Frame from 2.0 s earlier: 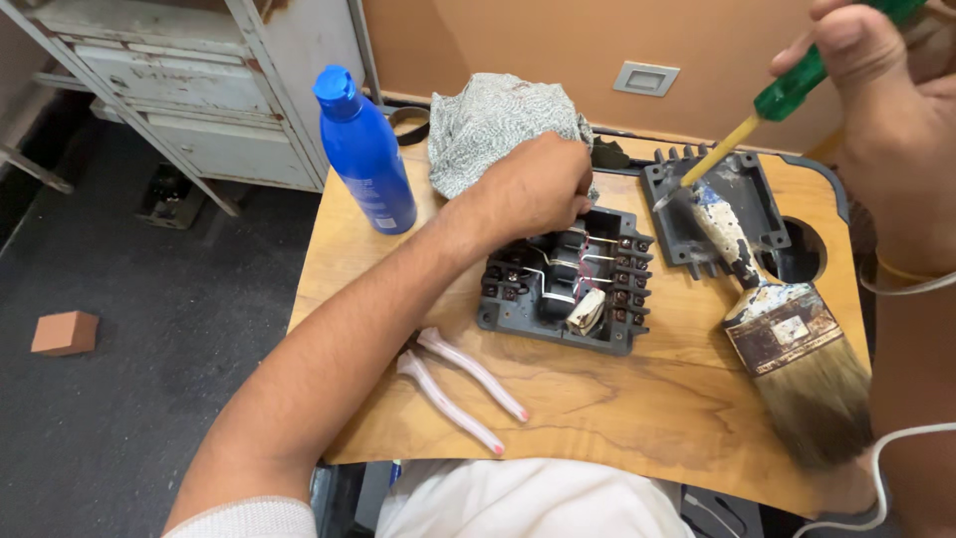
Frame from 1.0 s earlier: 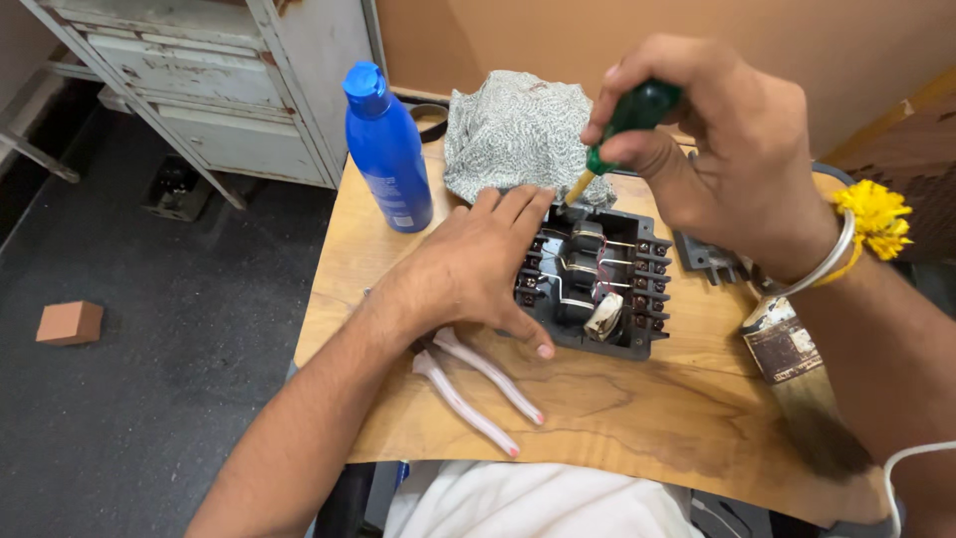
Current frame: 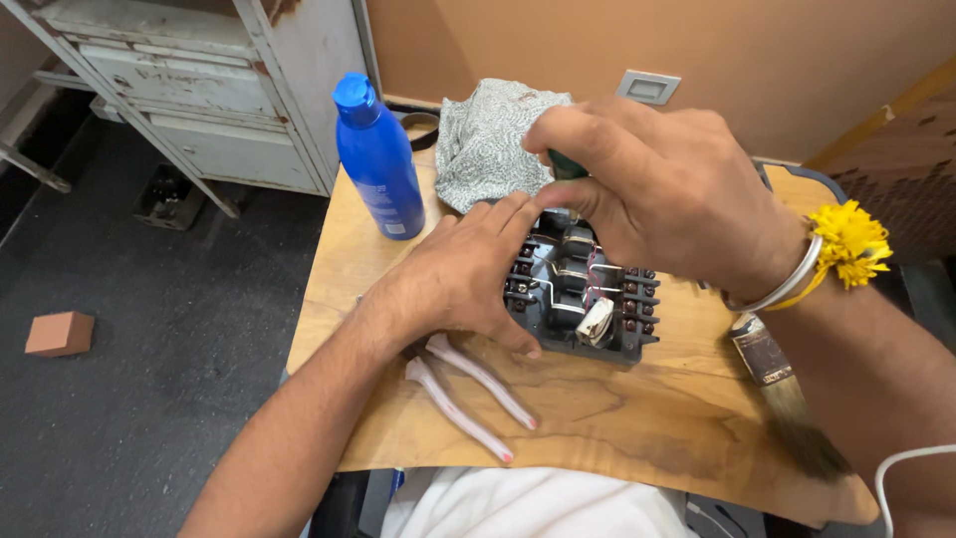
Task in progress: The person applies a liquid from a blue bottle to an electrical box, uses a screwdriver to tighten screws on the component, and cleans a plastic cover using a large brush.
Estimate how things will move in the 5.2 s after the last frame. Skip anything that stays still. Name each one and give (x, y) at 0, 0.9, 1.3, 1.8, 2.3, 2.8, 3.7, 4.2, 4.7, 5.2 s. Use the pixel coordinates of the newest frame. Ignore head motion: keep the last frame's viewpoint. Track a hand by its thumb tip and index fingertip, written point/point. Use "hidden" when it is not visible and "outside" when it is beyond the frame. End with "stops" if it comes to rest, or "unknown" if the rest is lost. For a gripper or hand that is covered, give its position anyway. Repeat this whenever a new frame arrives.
green-handled screwdriver with yellow shaft: (565, 167) (568, 148) (697, 99) (788, 145) (811, 140) (829, 128) hidden hidden outside outside
left hand: (523, 358)/(535, 198) (529, 356)/(536, 196) (531, 354)/(536, 196) (657, 227)/(642, 181) (638, 201)/(635, 189) (634, 211)/(635, 145) (589, 141)/(567, 141) (610, 172)/(638, 46) (687, 206)/(728, 183) (676, 171)/(720, 165)
right hand: (547, 195)/(551, 144) (527, 162)/(545, 103) (773, 82)/(770, 54) (932, 111)/(921, 103) (935, 108)/(917, 100) (953, 102)/(927, 94) unknown

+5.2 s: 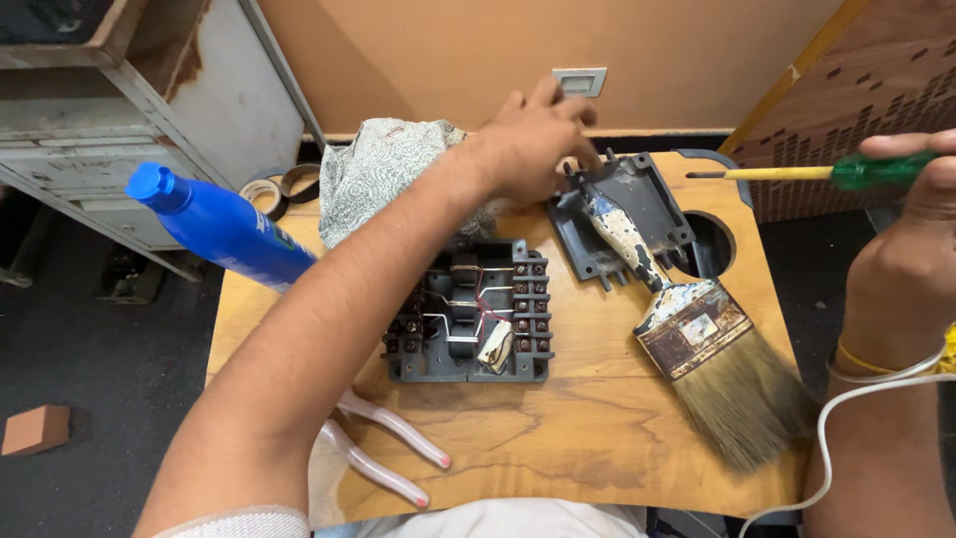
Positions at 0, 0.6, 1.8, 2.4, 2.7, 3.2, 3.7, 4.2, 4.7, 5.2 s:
green-handled screwdriver with yellow shaft: (829, 173) (820, 183) (851, 252) (807, 329) (791, 216) (634, 184) (531, 248) (541, 236) (543, 241) (524, 238)
dark gray plastic cover: (620, 217) (620, 217) (622, 218) (559, 97) (485, 158) (458, 188) (377, 163) (378, 162) (374, 159) (360, 161)
left hand: (552, 177)/(593, 163) (551, 87)/(534, 82) (564, 207)/(549, 165) (515, 85)/(503, 62) (438, 152)/(418, 140) (407, 211)/(374, 191) (338, 196)/(307, 146) (326, 192)/(316, 154) (324, 198)/(304, 146) (305, 194)/(297, 156)
right hand: (946, 192)/(906, 178) (920, 187)/(894, 176) (824, 203)/(844, 185) (643, 301)/(662, 262) (711, 195)/(711, 183) (796, 89)/(726, 132) (571, 273)/(549, 229) (581, 263)/(559, 222) (575, 254)/(567, 234) (564, 261)/(548, 224)

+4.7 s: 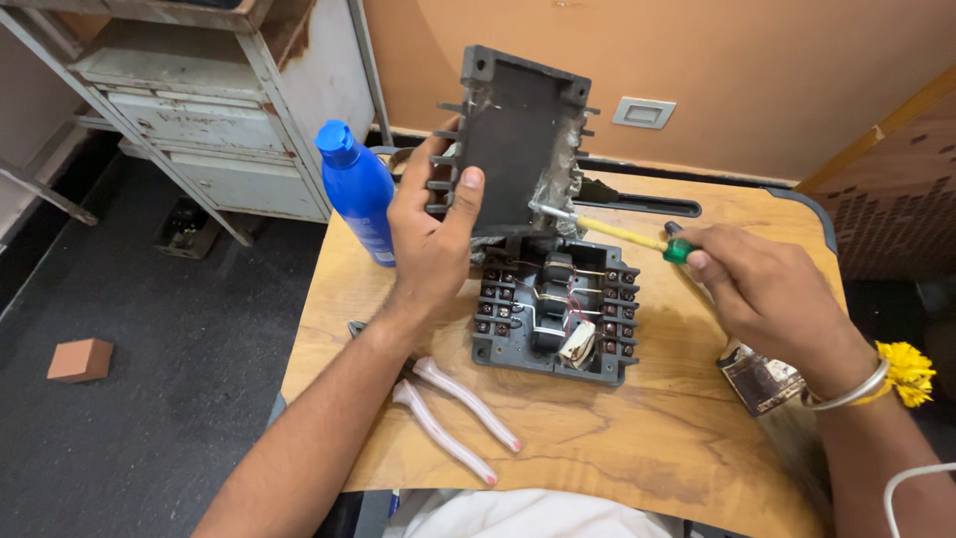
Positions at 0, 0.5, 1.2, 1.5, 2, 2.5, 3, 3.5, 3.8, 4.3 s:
green-handled screwdriver with yellow shaft: (657, 245) (650, 237) (662, 256) (658, 259) (657, 249) (683, 246) (678, 236) (690, 244) (694, 245) (679, 264)
dark gray plastic cover: (518, 145) (503, 145) (536, 156) (543, 156) (544, 157) (543, 154) (533, 148) (533, 160) stops
left hand: (479, 173)/(461, 124) (461, 166)/(449, 133) (495, 196)/(474, 138) (500, 198)/(482, 144) (504, 193)/(487, 138) (501, 186)/(484, 132) (498, 181)/(482, 131) (487, 172)/(473, 125) (489, 173)/(477, 128) (482, 168)/(473, 130)
right hand: (691, 262)/(682, 242) (687, 265)/(680, 227) (700, 270)/(692, 253) (681, 281)/(680, 262) (687, 259)/(694, 253) (712, 245)/(710, 236) (693, 254)/(706, 231) (709, 261)/(730, 236) (712, 250)/(740, 231) (707, 275)/(727, 249)

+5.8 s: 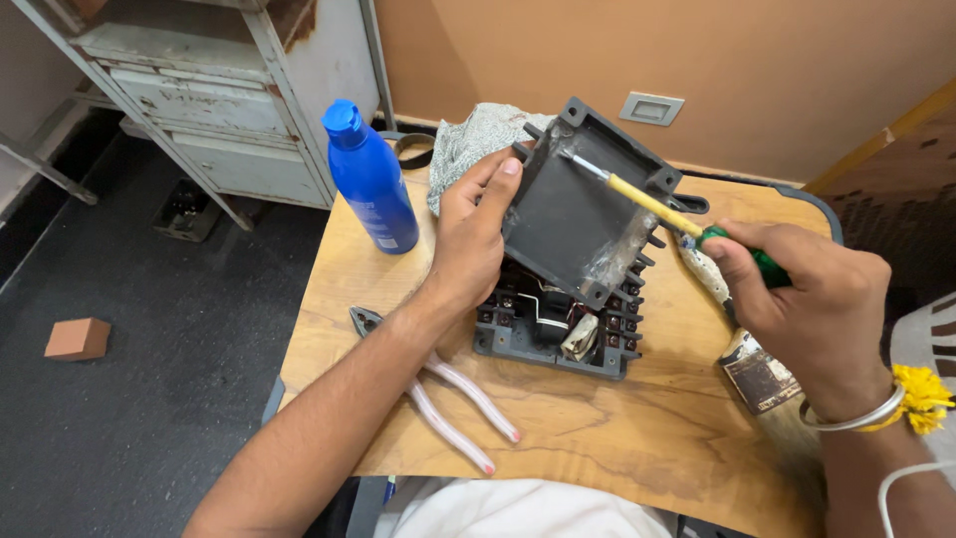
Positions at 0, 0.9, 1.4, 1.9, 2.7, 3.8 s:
green-handled screwdriver with yellow shaft: (675, 221) (667, 223) (655, 224) (673, 215) (661, 231) (740, 235)
dark gray plastic cover: (586, 205) (583, 210) (580, 215) (590, 221) (587, 217) (572, 184)
left hand: (512, 166)/(538, 152) (520, 172)/(543, 159) (520, 175)/(546, 171) (522, 179)/(547, 185) (512, 173)/(539, 184) (494, 163)/(519, 156)
right hand: (712, 239)/(731, 224) (702, 236)/(694, 228) (701, 232)/(687, 233) (689, 244)/(709, 225) (680, 256)/(691, 238) (757, 257)/(779, 240)

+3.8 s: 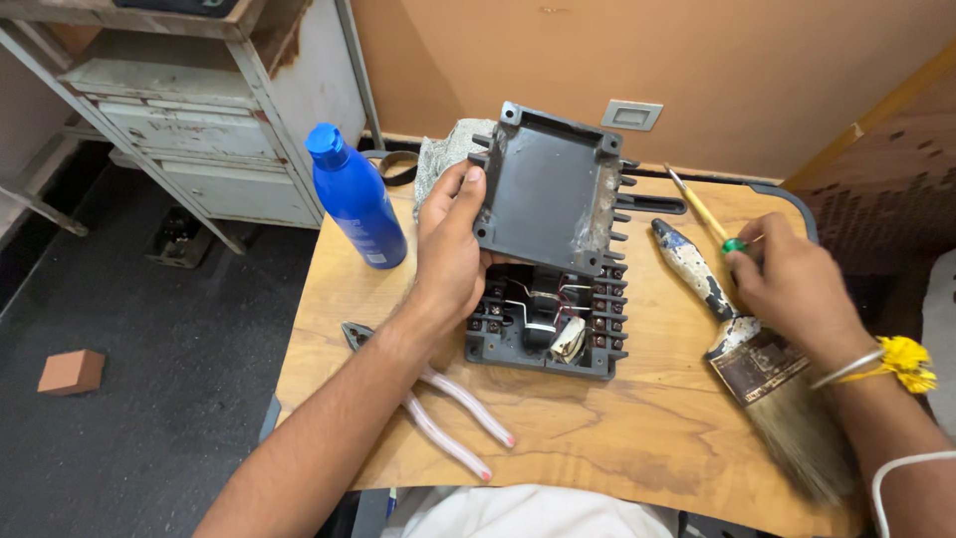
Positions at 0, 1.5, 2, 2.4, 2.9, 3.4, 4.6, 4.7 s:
green-handled screwdriver with yellow shaft: (717, 230) (748, 215) stops
dark gray plastic cover: (548, 188) (566, 154) (571, 115) (584, 123) (606, 109) (585, 92) (616, 71) (608, 87)
large paintbrush: (759, 362) (848, 72) (823, 13) (807, 44) (716, 75) (700, 130) (760, 70) (705, 110)
left hand: (472, 171)/(497, 163) (518, 117)/(547, 136) (510, 77)/(539, 91) (518, 83)/(554, 90) (533, 71)/(566, 73) (522, 51)/(555, 65) (578, 36)/(574, 47) (572, 43)/(567, 57)
right hand: (735, 251)/(755, 233) (746, 139)/(807, 55) (795, 58)/outside (806, 66)/(821, 17) (730, 94)/(812, 27) (725, 124)/(736, 51) (682, 104)/(778, 35) (665, 140)/(740, 50)

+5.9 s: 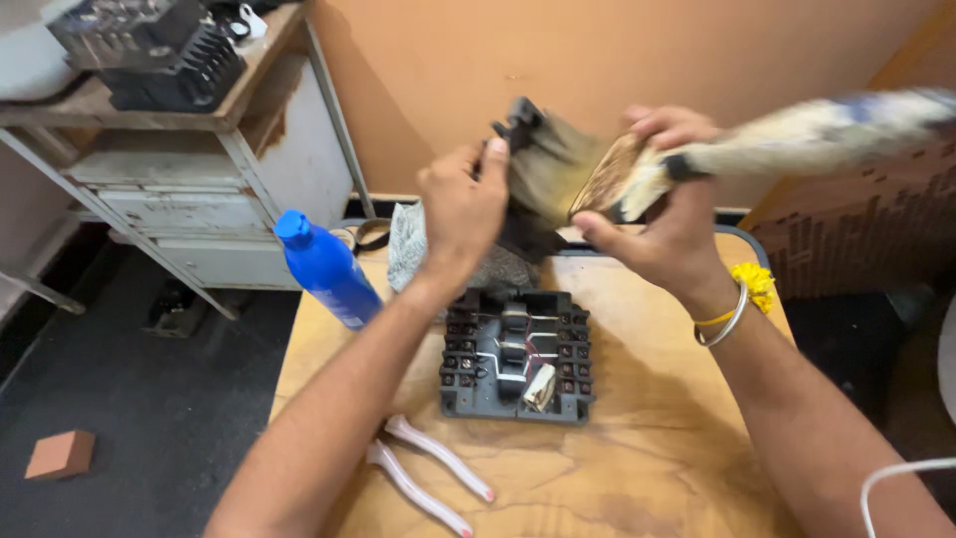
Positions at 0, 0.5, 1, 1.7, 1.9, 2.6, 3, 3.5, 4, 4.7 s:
dark gray plastic cover: (544, 176) (517, 168) (520, 166) (543, 211) (536, 216) (545, 217) (541, 204) (520, 202) (518, 216) (528, 192)
large paintbrush: (627, 179) (639, 195) (630, 182) (660, 144) (643, 168) (700, 143) (668, 183) (663, 159) (616, 164) (676, 124)
left hand: (495, 141)/(493, 153) (473, 136)/(464, 176) (475, 137)/(473, 165) (487, 174)/(497, 178) (483, 176)/(499, 181) (483, 175)/(500, 178) (473, 172)/(489, 170) (477, 161)/(477, 168) (475, 172)/(474, 172) (484, 168)/(487, 165)
right hand: (597, 207)/(682, 136) (607, 214)/(665, 139) (588, 213)/(645, 134) (592, 188)/(705, 126) (574, 217)/(694, 155) (739, 139)/(707, 112) (689, 199)/(671, 138) (617, 208)/(676, 94) (599, 194)/(633, 115) (659, 143)/(692, 78)

